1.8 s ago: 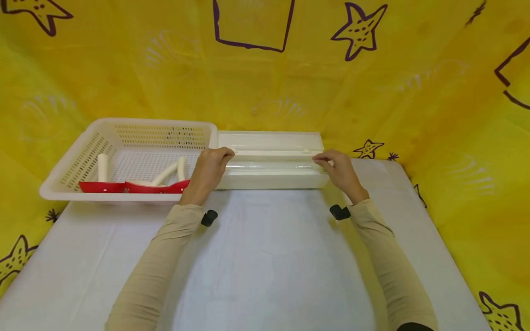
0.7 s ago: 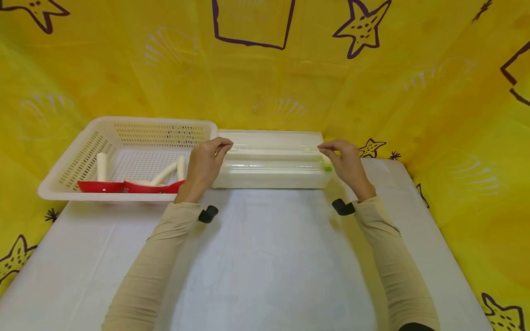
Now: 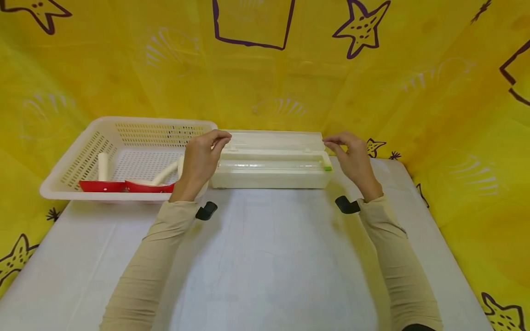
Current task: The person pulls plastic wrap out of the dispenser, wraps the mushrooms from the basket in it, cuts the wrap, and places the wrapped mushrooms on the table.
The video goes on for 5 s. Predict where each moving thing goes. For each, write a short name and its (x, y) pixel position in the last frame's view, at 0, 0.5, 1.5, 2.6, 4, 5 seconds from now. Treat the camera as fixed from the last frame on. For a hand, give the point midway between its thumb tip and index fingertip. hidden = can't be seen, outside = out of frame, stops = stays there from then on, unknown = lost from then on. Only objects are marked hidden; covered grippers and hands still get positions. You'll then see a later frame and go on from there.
clear plastic wrap sheet: (276, 150) (276, 147) (277, 144) (278, 143) (279, 141) (281, 159)
left hand: (226, 137) (225, 131) (223, 120) (220, 115) (215, 108) (208, 132)
right hand: (324, 142) (328, 137) (333, 127) (336, 120) (346, 118) (360, 147)

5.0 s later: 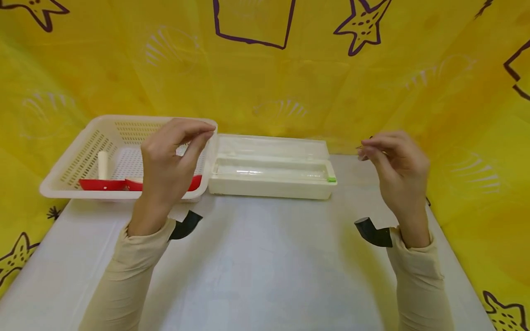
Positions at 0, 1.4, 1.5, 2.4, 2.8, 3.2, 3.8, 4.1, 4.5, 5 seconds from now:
clear plastic wrap sheet: (282, 158) (268, 217) (267, 220) (268, 228) (267, 233) (265, 235) (261, 238) stops
left hand: (208, 130) (208, 246) (208, 250) (206, 274) (208, 280) (202, 273) (192, 225) (184, 193) (182, 178) (184, 181)
right hand: (362, 145) (320, 266) (316, 270) (315, 279) (314, 284) stops

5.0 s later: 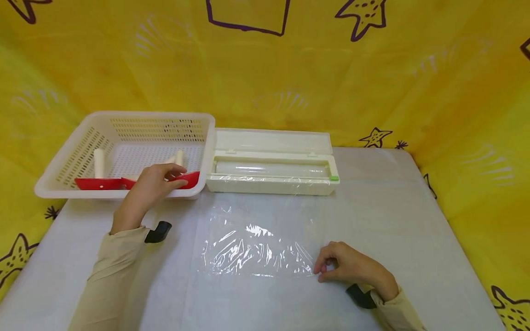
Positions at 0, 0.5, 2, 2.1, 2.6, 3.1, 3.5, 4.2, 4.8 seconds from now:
red-capped toy mushroom: (181, 176) (179, 168) (245, 190) (248, 194) (261, 209) (262, 216) stops
left hand: (182, 178) (177, 174) (229, 207) (232, 210) (239, 222) (245, 229) (244, 219) (224, 239) (207, 268)

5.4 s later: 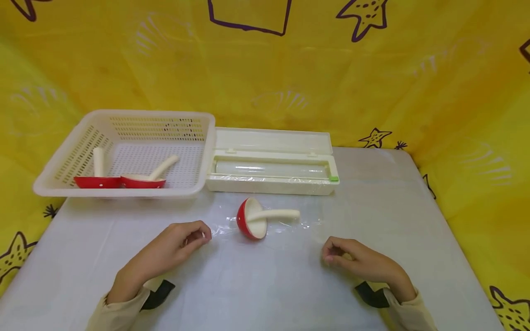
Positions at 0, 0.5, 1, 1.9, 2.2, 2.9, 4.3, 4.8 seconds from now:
clear plastic wrap sheet: (270, 223) (270, 211) (272, 205) (271, 197) (267, 198) (267, 200) (271, 197) (272, 197)
red-capped toy mushroom: (258, 217) (257, 204) (256, 201) (255, 197) (255, 201) (258, 204) (263, 200) (261, 199)
left hand: (204, 244) (206, 221) (210, 206) (223, 187) (230, 188) (227, 188) (248, 204) (253, 201)
right hand: (324, 263) (326, 240) (326, 211) (308, 186) (287, 193) (279, 210) (290, 206) (288, 214)

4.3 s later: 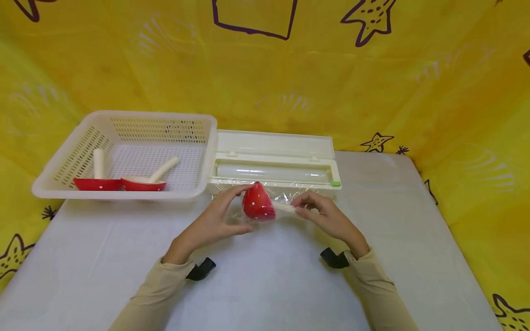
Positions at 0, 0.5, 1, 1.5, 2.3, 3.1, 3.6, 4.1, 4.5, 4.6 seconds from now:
clear plastic wrap sheet: (273, 201) (273, 200) (274, 199) (275, 198) (275, 196) (277, 185) (278, 182) (279, 184) (276, 174) (276, 174)
red-capped toy mushroom: (264, 204) (263, 202) (263, 200) (264, 197) (264, 195) (265, 183) (266, 181) (266, 182) (264, 173) (264, 172)
left hand: (249, 207) (254, 205) (249, 203) (250, 199) (251, 199) (253, 186) (258, 185) (259, 183) (258, 175) (258, 173)
right hand: (292, 210) (290, 218) (287, 215) (289, 212) (289, 208) (291, 192) (292, 188) (288, 195) (290, 179) (287, 180)

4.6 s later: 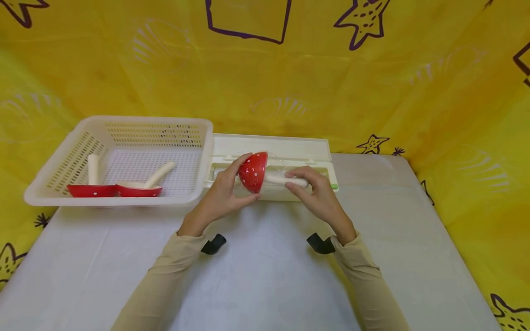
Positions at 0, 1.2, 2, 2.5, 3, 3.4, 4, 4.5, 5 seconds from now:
clear plastic wrap sheet: (272, 177) (275, 169) (276, 165) (276, 162) (278, 158) (279, 156) (281, 169) (279, 209) (282, 213)
red-capped toy mushroom: (260, 175) (262, 164) (261, 161) (262, 157) (262, 151) (263, 147) (266, 166) (269, 217) (273, 219)
left hand: (254, 177) (254, 165) (253, 163) (253, 159) (253, 155) (253, 152) (257, 171) (260, 218) (264, 217)
right hand: (283, 183) (288, 174) (290, 170) (291, 165) (292, 158) (292, 153) (296, 171) (290, 226) (286, 233)

